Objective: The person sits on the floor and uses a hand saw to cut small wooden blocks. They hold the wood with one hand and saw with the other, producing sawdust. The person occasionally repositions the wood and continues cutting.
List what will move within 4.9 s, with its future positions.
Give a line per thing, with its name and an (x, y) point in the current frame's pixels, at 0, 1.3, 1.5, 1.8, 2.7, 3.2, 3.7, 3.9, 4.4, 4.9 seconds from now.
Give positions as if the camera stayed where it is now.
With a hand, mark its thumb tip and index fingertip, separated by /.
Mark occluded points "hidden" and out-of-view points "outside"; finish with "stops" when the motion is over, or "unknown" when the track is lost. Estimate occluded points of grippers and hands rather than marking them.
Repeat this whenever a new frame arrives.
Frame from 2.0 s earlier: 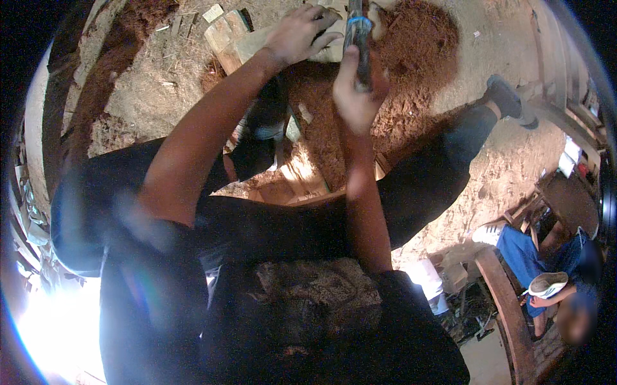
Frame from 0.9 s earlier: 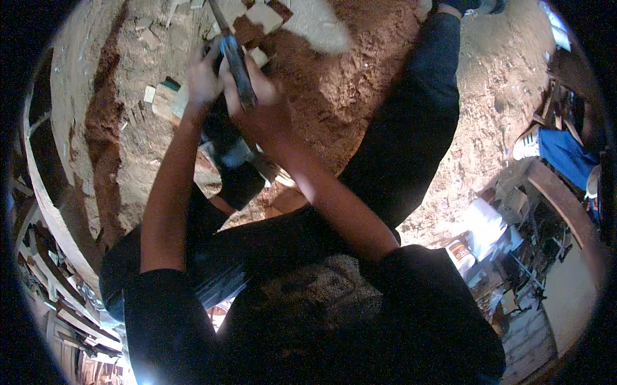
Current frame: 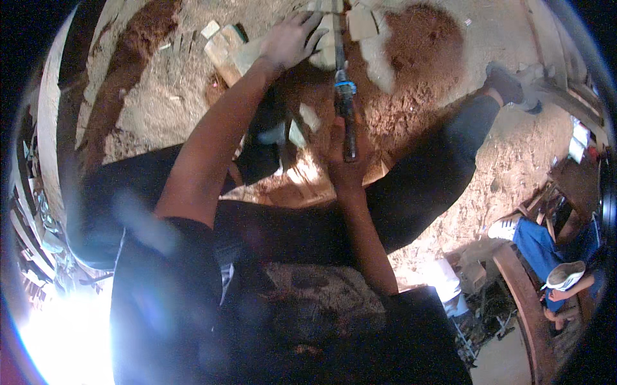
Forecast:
hand saw with blue band: (341, 64) (344, 115) (343, 115) (356, 140) (354, 130) (353, 154) (350, 118) (354, 139) (351, 105) (365, 45)
notched wooden plank: (299, 42) (310, 38) (304, 36) (304, 38) (308, 39) (296, 37) (305, 38) (300, 36) (307, 40) (300, 40)
left hand: (321, 33)/(318, 14) (326, 25)/(318, 9) (323, 18)/(317, 4) (328, 20)/(319, 6) (328, 24)/(322, 8) (325, 24)/(320, 8) (326, 24)/(321, 5) (325, 25)/(321, 6) (324, 23)/(319, 7) (325, 32)/(320, 14)
right hand: (335, 119)/(336, 112) (338, 178)/(340, 172) (342, 182)/(344, 175) (361, 216)/(376, 189) (349, 212)/(365, 185) (349, 215)/(368, 190) (343, 194)/(360, 169) (348, 205)/(366, 180) (348, 168)/(363, 145) (370, 104)/(372, 90)

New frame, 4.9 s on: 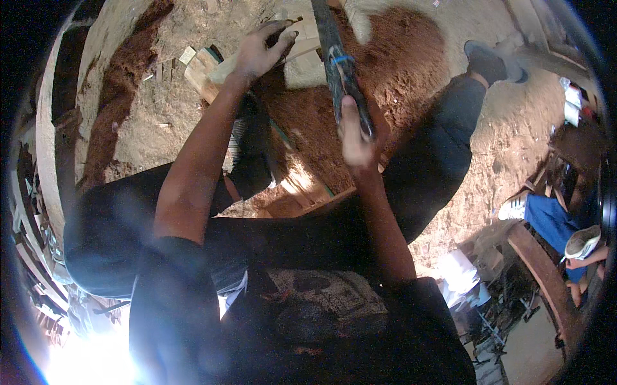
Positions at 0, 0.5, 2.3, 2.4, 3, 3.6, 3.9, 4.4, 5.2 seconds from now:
hand saw with blue band: (332, 42) (320, 31) (327, 29) (326, 31) (325, 32) (320, 28) (322, 27) (318, 52) (321, 54)
notched wooden plank: (274, 50) (270, 53) (276, 61) (273, 59) (272, 59) (270, 62) (272, 61) (278, 56) (275, 50)
left hand: (295, 39)/(289, 22) (307, 48)/(302, 27) (290, 18)/(278, 27) (292, 16)/(282, 28) (291, 14)/(284, 27) (292, 15)/(280, 18) (299, 19)/(281, 16) (293, 21)/(271, 16) (282, 17)/(267, 19)
right hand: (345, 100)/(347, 86) (335, 73)/(335, 68) (341, 70)/(336, 86) (343, 72)/(337, 88) (336, 75)/(336, 69) (331, 72)/(329, 70) (331, 77)/(335, 67) (320, 97)/(331, 77) (314, 102)/(329, 81)

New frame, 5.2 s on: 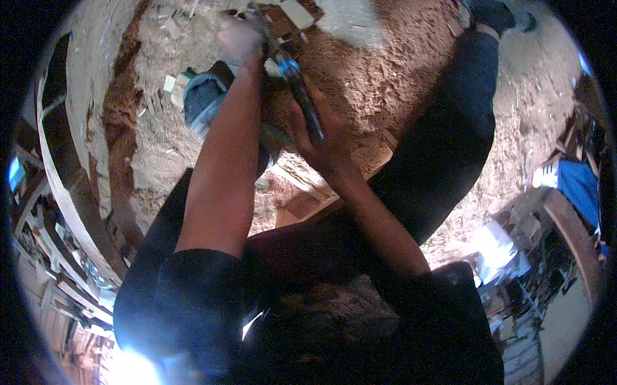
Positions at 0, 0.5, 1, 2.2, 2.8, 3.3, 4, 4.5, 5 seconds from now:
hand saw with blue band: (278, 52) (293, 61) (277, 35) (293, 77) (281, 71) (289, 78) (291, 80) (268, 42) (295, 81)
notched wooden plank: (251, 50) (251, 53) (247, 51) (248, 54) (237, 58) (236, 58) (236, 58) (237, 55) (241, 54)
left hand: (245, 17)/(231, 24) (249, 10)/(232, 14) (249, 8)/(232, 12) (232, 23)/(216, 27) (239, 17)/(217, 24) (239, 14)/(215, 22) (238, 13)/(218, 19) (239, 13)/(219, 17) (237, 10)/(221, 12)
right hand: (285, 105)/(296, 77) (310, 103)/(314, 79) (306, 92)/(311, 69) (274, 114)/(290, 79) (291, 116)/(303, 80) (292, 114)/(305, 82) (302, 127)/(312, 89) (292, 115)/(305, 80) (306, 130)/(316, 106)

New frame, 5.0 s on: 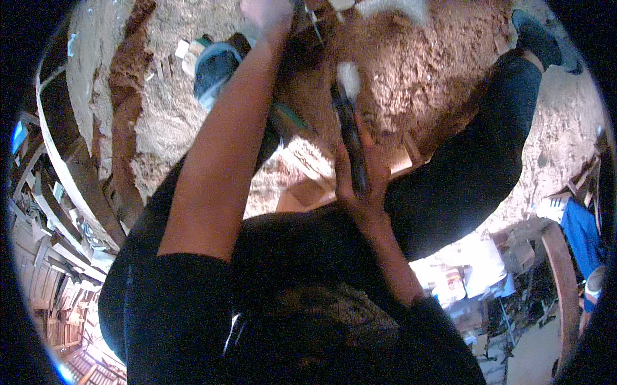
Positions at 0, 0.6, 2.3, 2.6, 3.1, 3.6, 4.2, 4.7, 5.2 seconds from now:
hand saw with blue band: (331, 69) (326, 59) (443, 126) (428, 109) (366, 113) (345, 74) (340, 88) (345, 103) (347, 102)
notched wooden plank: (274, 25) (270, 26) (286, 19) (285, 24) stops
left hand: outside outside outside (308, 11)/outside (308, 9)/outside (311, 8)/outside stops
right hand: (332, 124)/(348, 101) (342, 119)/(360, 93) (437, 240)/(446, 202) (437, 209)/(437, 177) (381, 188)/(382, 171) (365, 147)/(371, 123) (358, 164)/(363, 147) (361, 173)/(363, 165) (363, 177)/(365, 165)

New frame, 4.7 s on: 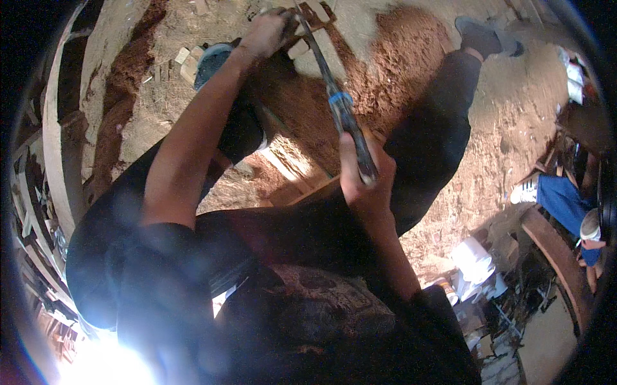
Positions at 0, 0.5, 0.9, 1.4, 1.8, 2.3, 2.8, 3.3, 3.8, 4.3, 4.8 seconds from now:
hand saw with blue band: (328, 77) (329, 78) (335, 94) (335, 81) (331, 68) (325, 59) (336, 79) (326, 54) (333, 77) (326, 39) (320, 50)
left hand: (297, 29)/(294, 11) (297, 28)/(291, 15) (297, 26)/(291, 16) (295, 30)/(291, 19) (301, 31)/(294, 18) (303, 31)/(295, 20) (300, 32)/(294, 16) (303, 33)/(296, 17) (298, 29)/(284, 24) (302, 29)/(293, 23) (285, 27)/(275, 25)
right hand: (344, 133)/(344, 130) (346, 138)/(346, 132) (349, 153)/(352, 150) (360, 144)/(359, 141) (352, 122)/(350, 128) (345, 117)/(345, 113) (350, 129)/(351, 116) (343, 115)/(345, 107) (340, 120)/(346, 102) (335, 92)/(335, 94) (343, 99)/(338, 104)

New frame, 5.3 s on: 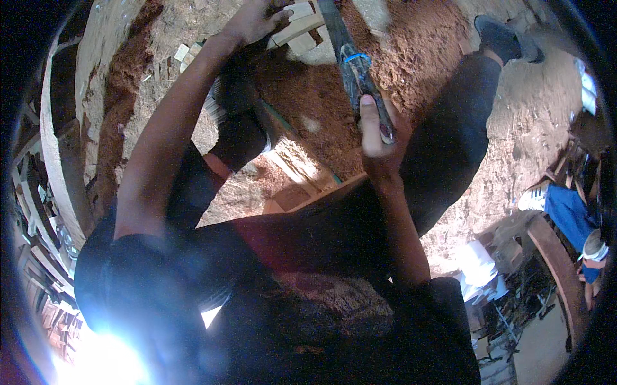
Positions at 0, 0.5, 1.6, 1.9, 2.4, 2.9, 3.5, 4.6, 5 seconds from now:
hand saw with blue band: (341, 40) (318, 31) (311, 43) (314, 38) (308, 20) (313, 38) (303, 34) (318, 49) (322, 59)
left hand: (288, 10)/(291, 9) (284, 10)/(272, 7) outside/(266, 1) outside outside/(267, 2) outside outside/(260, 2) outside/(272, 1) outside
right hand: (365, 96)/(362, 99) (341, 82)/(341, 85) (323, 98)/(333, 74) (328, 88)/(335, 67) (321, 66)/(325, 73) (322, 79)/(330, 64) (314, 74)/(314, 73) (331, 97)/(337, 79) (331, 102)/(335, 100)

